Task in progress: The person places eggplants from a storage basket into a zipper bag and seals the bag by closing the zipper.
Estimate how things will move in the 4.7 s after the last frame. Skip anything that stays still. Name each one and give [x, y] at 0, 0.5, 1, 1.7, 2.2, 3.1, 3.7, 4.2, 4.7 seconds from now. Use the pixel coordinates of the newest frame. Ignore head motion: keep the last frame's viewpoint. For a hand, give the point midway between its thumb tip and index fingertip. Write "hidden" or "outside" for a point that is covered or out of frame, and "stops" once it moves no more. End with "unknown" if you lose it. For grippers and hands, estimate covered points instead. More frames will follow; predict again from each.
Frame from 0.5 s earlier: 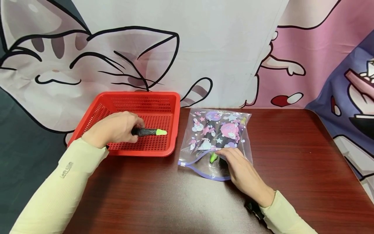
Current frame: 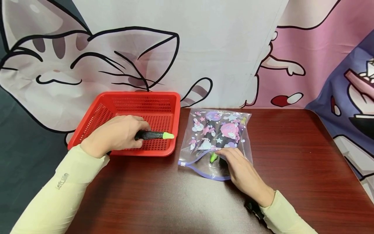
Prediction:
dark eggplant with green stem: [144, 135] [154, 142] [167, 155] [181, 169] [189, 174] [196, 172] [200, 168] [203, 164] [205, 162]
left hand: [144, 137] [152, 144] [163, 157] [174, 175] [183, 178] [193, 178] [199, 176] [199, 171] [204, 169]

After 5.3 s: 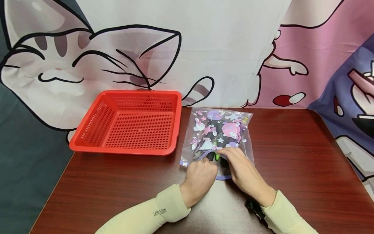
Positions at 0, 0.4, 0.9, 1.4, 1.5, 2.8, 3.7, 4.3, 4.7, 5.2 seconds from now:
dark eggplant with green stem: [209, 159] [210, 157] [211, 155] [212, 154] [212, 154] [213, 150] hidden hidden hidden hidden
left hand: [209, 168] [210, 165] [210, 164] [211, 165] [211, 166] [215, 162] [213, 180] [191, 175] [178, 168] [174, 171]
right hand: [223, 156] [223, 156] [223, 156] [223, 156] [223, 155] [222, 156] [231, 168] [246, 178] [252, 181] [239, 178]

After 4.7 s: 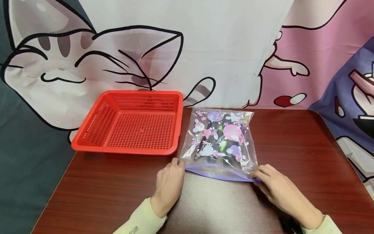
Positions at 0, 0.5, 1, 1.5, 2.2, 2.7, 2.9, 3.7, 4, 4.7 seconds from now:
left hand: [179, 168] [176, 171] [177, 171] [180, 169] [182, 169] [184, 170] [184, 170] [187, 166] stops
right hand: [253, 181] [241, 178] [210, 175] [197, 168] [192, 168] [192, 167] [191, 167] [192, 167] [193, 167] [196, 167]

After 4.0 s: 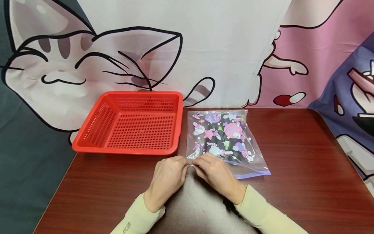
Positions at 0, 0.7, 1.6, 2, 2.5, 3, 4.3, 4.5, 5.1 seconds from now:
right hand: [193, 167] [197, 166] [202, 167] [204, 167] [207, 165] [210, 165] [217, 166] [218, 166] [220, 166]

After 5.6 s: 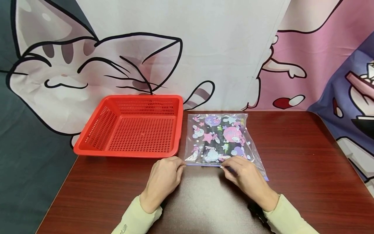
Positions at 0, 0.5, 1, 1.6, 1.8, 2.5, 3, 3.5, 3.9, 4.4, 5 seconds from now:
right hand: [222, 169] [223, 168] [226, 169] [229, 170] [229, 170] [233, 170] [235, 170] [237, 170] [239, 170] [242, 171] [245, 170]

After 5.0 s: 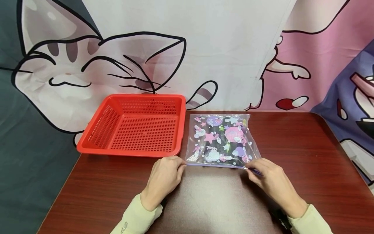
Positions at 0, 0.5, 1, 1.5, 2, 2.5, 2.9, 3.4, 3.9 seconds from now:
left hand: [184, 167] [184, 167] [184, 167] [184, 167] [184, 167] [184, 168] [184, 168] [183, 169] [181, 174]
right hand: [247, 171] [250, 171] [252, 172] [254, 172] [258, 173] [262, 173] [265, 173] [265, 175] [264, 179]

